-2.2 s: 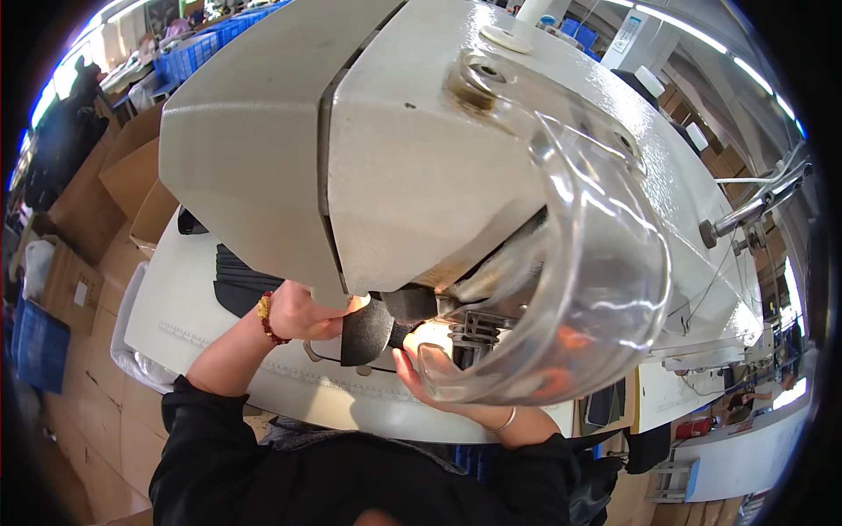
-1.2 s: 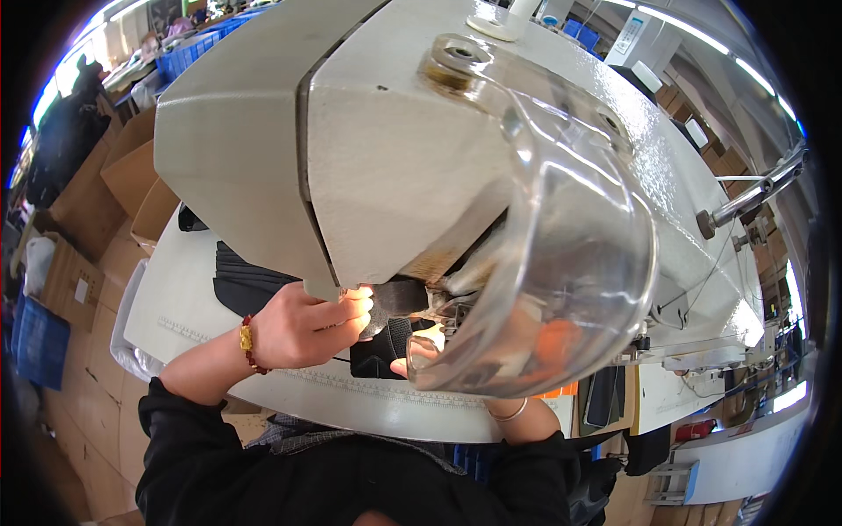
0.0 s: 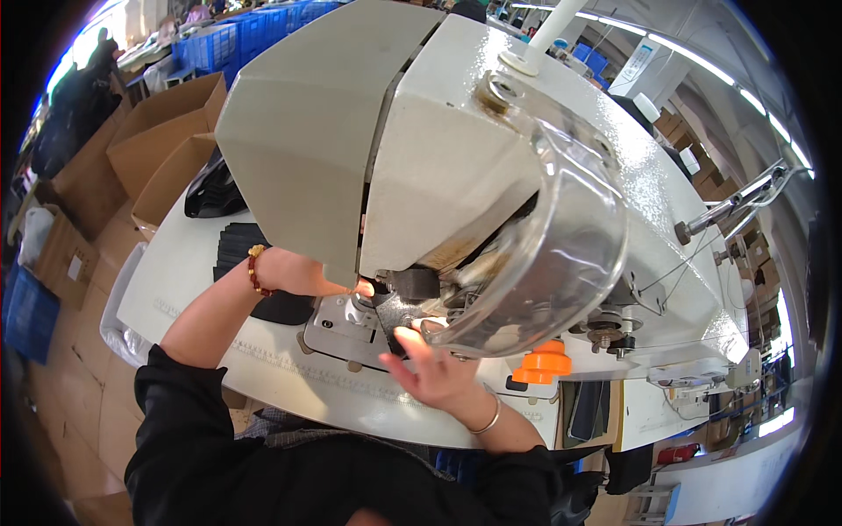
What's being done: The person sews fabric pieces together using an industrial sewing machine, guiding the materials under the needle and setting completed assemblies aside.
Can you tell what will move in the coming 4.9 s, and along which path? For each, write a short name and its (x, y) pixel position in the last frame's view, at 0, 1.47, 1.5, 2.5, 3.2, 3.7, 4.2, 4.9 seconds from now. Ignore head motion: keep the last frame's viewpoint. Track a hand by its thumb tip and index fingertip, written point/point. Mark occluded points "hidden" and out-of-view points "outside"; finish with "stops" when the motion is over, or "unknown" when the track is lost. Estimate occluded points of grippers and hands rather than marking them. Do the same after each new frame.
black sewn shoe upper: (393, 320) (333, 257) (327, 254) (258, 175) hidden hidden hidden hidden
stack of black sewn shoe uppers: (214, 188) (214, 188) (214, 188) (219, 166) (237, 157) (332, 102) hidden hidden
left hand: (366, 290)/(366, 239) (329, 236)/(330, 212) (322, 234)/(322, 209) (242, 225)/(243, 188) (231, 213)/(236, 183) (325, 141)/(335, 109) (326, 199)/(329, 179) (291, 312)/(303, 287)
right hand: (400, 346)/(401, 328) (463, 337)/(441, 315) (472, 340)/(451, 317) (614, 460)/(612, 448) (620, 453)/(619, 447) (615, 444)/(613, 442) (617, 470)/(616, 467) (443, 377)/(437, 354)

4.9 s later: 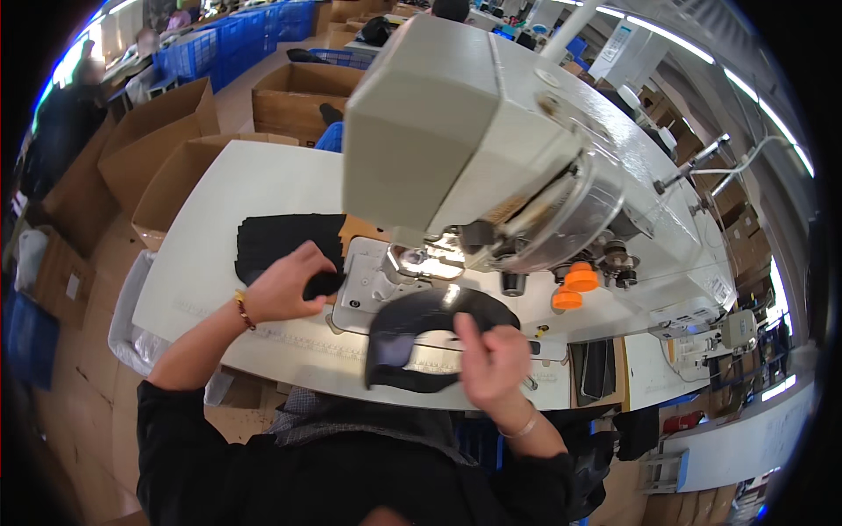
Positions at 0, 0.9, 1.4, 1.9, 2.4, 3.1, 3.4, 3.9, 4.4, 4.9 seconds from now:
black curved shoe upper: (434, 329) (413, 314) (425, 318) (428, 316) (415, 308) (389, 314) (409, 319) (424, 316) (418, 317) (410, 320)
black fabric panel: (322, 284) (403, 284) (416, 287) (419, 285) (423, 278) (403, 284) (396, 289) (407, 288) (377, 327) (373, 337)
left hand: (319, 297)/(329, 272) (397, 306)/(408, 284) (391, 310)/(403, 285) (400, 310)/(409, 283) (407, 295)/(409, 277) (352, 317)/(396, 291) (392, 326)/(414, 287) (412, 308)/(419, 284) (355, 309)/(397, 293) (374, 325)/(401, 315)
right hand: (471, 340)/(467, 317) (423, 327)/(415, 311) (447, 329)/(456, 291) (457, 318)/(460, 289) (436, 315)/(430, 301) (448, 302)/(427, 292) (434, 303)/(424, 320) (423, 319)/(411, 323) (406, 331)/(411, 332) (413, 327)/(410, 338)

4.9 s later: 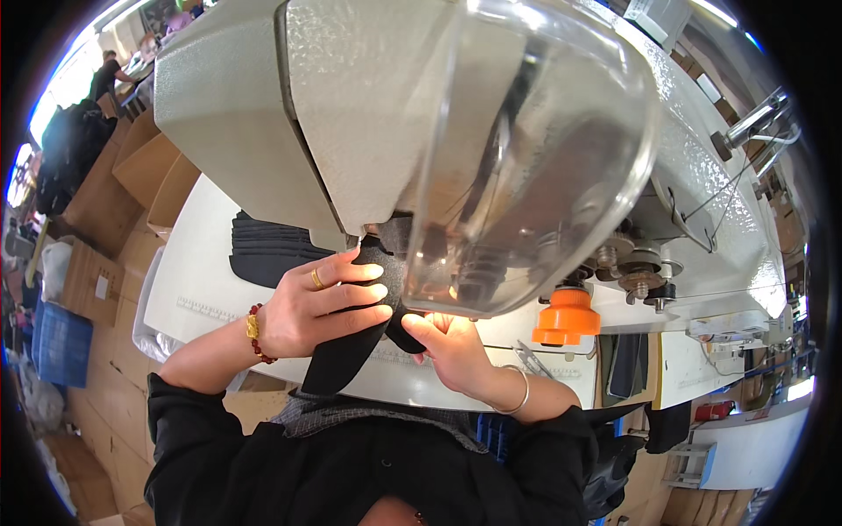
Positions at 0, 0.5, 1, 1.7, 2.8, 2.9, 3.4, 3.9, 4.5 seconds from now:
black curved shoe upper: (400, 313) (411, 298) (412, 299) (409, 292) (408, 312) (404, 318) (398, 312) (404, 302) (417, 287)
black fabric panel: (351, 335) (361, 329) (360, 332) (370, 310) (383, 292) (390, 291) (389, 280) hidden hidden
left hand: (354, 322)/(381, 310) (360, 322)/(382, 307) (361, 303)/(389, 284) (363, 289)/(382, 271) (360, 310)/(362, 287) (369, 325)/(363, 303) (367, 285)/(363, 277) (374, 282)/(371, 262) (378, 267)/(376, 231)
right hand: (407, 320)/(405, 331) (394, 338)/(393, 345) (409, 330)/(405, 359) (405, 337)/(406, 341) (411, 348)/(438, 334) (404, 355)/(440, 338) (412, 344)/(426, 321) (450, 346)/(456, 313) (426, 330)/(430, 298)

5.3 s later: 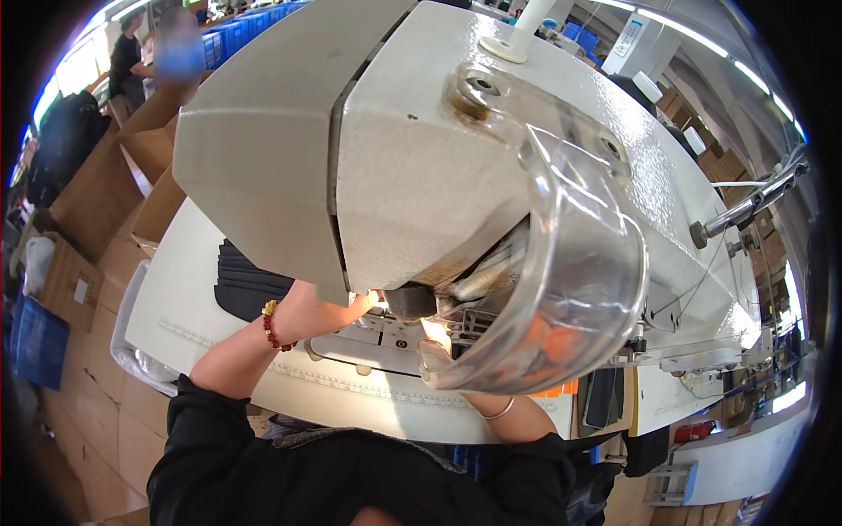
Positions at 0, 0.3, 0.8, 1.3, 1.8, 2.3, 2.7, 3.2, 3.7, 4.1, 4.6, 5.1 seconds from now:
black curved shoe upper: hidden hidden (313, 278) (232, 177) (200, 205) stops
black curved shoe upper: hidden hidden hidden hidden hidden hidden hidden hidden (342, 352) (368, 352) (378, 350) (375, 351)
black fabric panel: hidden hidden hidden hidden hidden hidden (270, 285) (268, 274) (277, 269) (369, 311) (383, 314) (382, 313)
left hand: (374, 295)/(368, 282) (374, 294)/(375, 272) (357, 239)/(361, 224) (236, 203)/(232, 191) (310, 326)/(319, 289) (316, 320)/(321, 294) (315, 322)/(320, 297) (321, 307)/(328, 275) (330, 305)/(345, 269) (358, 340)/(366, 316) (360, 346)/(372, 320) (362, 343)/(376, 318)
right hand: (430, 339)/(424, 325) (428, 336)/(424, 325) (478, 356)/(467, 338) (649, 447)/(658, 442) (577, 466)/(586, 464) (582, 462)/(590, 459) (599, 467)/(605, 464) (690, 443)/(695, 436) (387, 338)/(374, 323) (398, 353)/(390, 340) (397, 358)/(388, 344) (398, 365)/(385, 347)

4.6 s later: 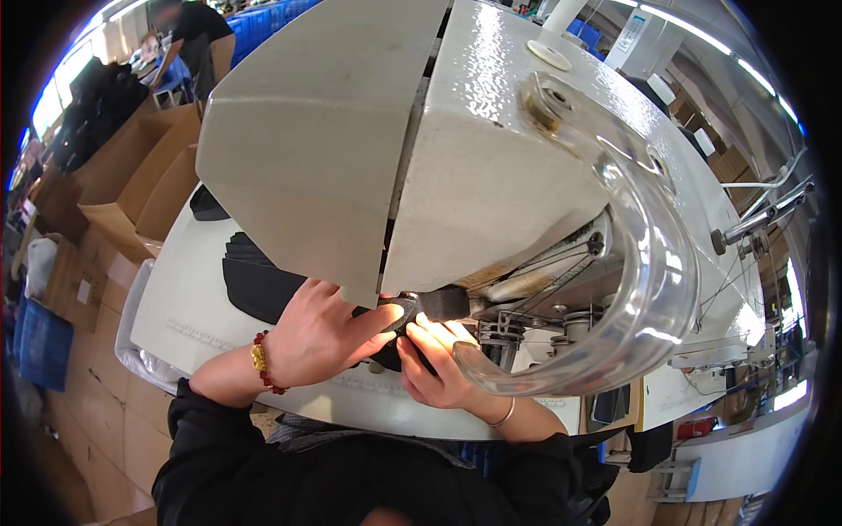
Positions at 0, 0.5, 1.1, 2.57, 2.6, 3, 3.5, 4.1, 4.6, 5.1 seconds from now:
black curved shoe upper: (393, 348) (390, 350) (421, 342) (386, 353) (386, 354) (412, 351) (419, 339) (407, 365) (409, 368) (418, 340)
black fabric panel: (399, 313) (397, 312) (414, 307) (391, 316) (390, 317) (385, 316) (392, 316) (351, 375) (356, 377) (371, 369)
left hand: (375, 345)/(389, 319) (377, 342)/(393, 317) (391, 335)/(403, 307) (352, 361)/(387, 323) (355, 361)/(389, 322) (393, 348)/(403, 313) (405, 358)/(403, 319) (366, 357)/(395, 331) (362, 365)/(388, 350) (368, 363)/(384, 356)
right hand: (411, 357)/(403, 342) (412, 363)/(400, 346) (467, 320)/(463, 303) (419, 352)/(410, 327) (417, 356)/(410, 331) (409, 345)/(406, 354) (407, 355)/(404, 353) (396, 362)/(400, 336) (408, 357)/(402, 339) (400, 358)/(414, 365)

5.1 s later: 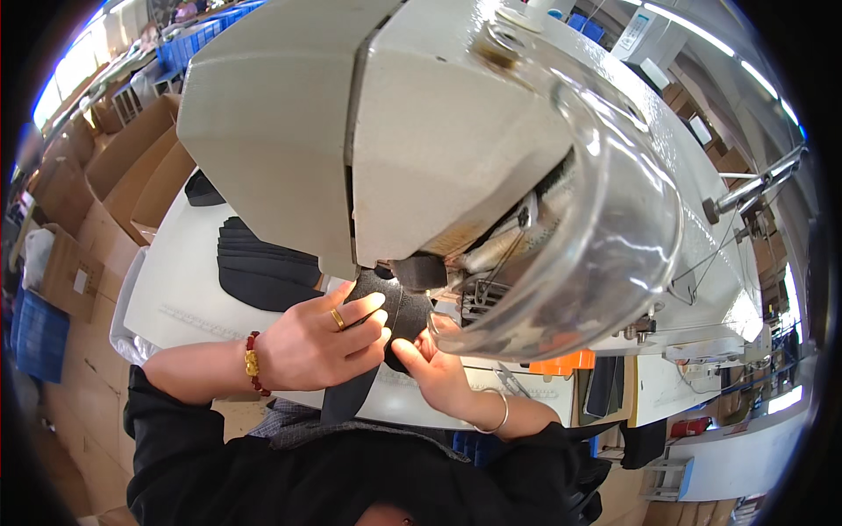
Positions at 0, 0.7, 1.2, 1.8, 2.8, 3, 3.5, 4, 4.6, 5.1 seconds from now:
black curved shoe upper: (407, 323) (408, 325) (406, 323) (411, 315) (406, 314) (394, 337) (388, 334) (387, 327) (406, 307) (394, 282)
black fabric panel: (358, 352) (353, 358) (353, 343) (360, 323) (373, 309) (380, 307) (382, 300) hidden hidden hidden
left hand: (355, 346)/(371, 339) (357, 336)/(368, 327) (356, 317)/(368, 305) (348, 312)/(373, 291) (354, 326)/(364, 293) (357, 340)/(353, 321) (372, 319)/(357, 304) (365, 302)/(364, 282) (365, 280)/(364, 254) (384, 272)/(388, 221)
right hand: (389, 343)/(403, 350) (393, 347)/(413, 365) (403, 346)/(405, 361) (415, 322)/(420, 299) (403, 344)/(425, 342) (393, 376)/(425, 365) (410, 353)/(392, 332) (448, 336)/(435, 307) (437, 326)/(430, 298) (427, 327)/(415, 302)

